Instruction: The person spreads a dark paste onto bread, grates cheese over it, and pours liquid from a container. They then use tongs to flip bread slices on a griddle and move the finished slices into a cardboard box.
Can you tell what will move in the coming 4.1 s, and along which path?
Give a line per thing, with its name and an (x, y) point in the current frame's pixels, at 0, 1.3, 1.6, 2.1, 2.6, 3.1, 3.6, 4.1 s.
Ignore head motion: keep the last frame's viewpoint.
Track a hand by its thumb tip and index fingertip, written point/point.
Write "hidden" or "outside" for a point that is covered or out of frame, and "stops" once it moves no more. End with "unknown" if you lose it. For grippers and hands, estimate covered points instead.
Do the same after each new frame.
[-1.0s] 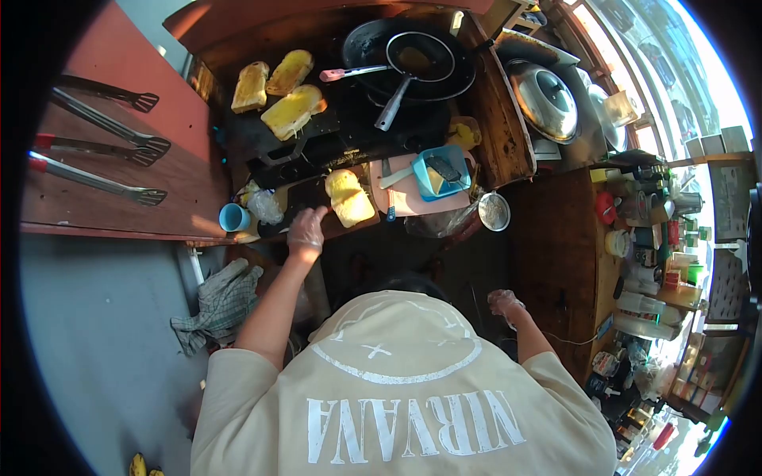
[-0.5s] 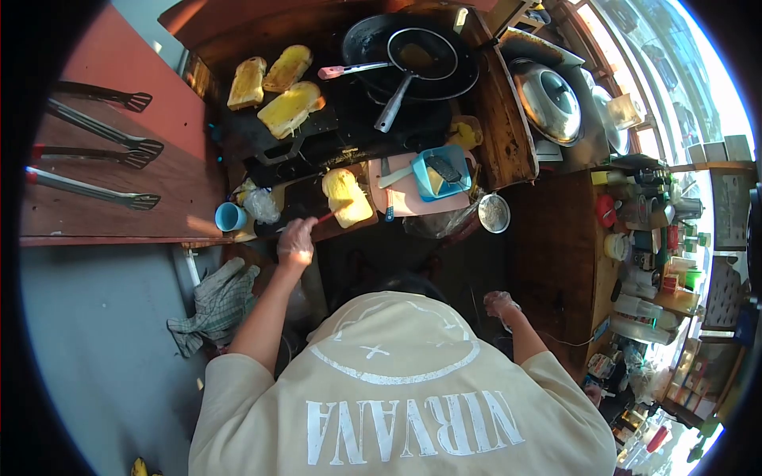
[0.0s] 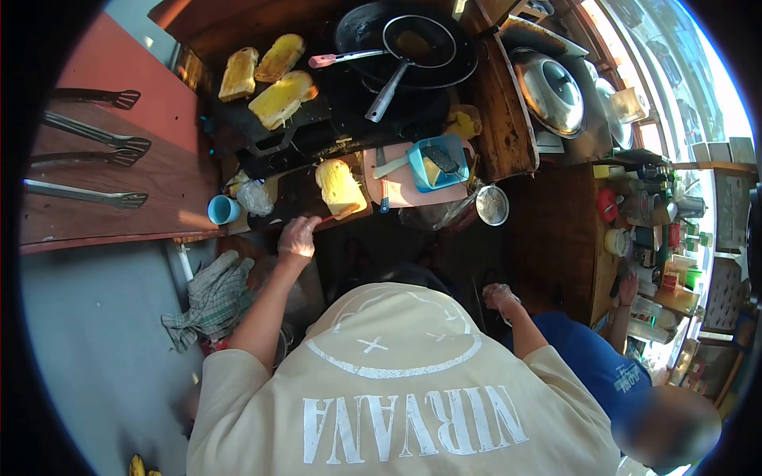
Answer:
red-handled metal tongs: (83, 194) (83, 194) (83, 194) (83, 194) (66, 185) (93, 198) (248, 207) (256, 151)
left hand: (307, 228)/(317, 219) (469, 131)/(466, 125) (460, 120)/(456, 122) (348, 192)/(339, 185) unknown
right hand: (485, 290)/(480, 290) (617, 168)/(616, 183) unknown

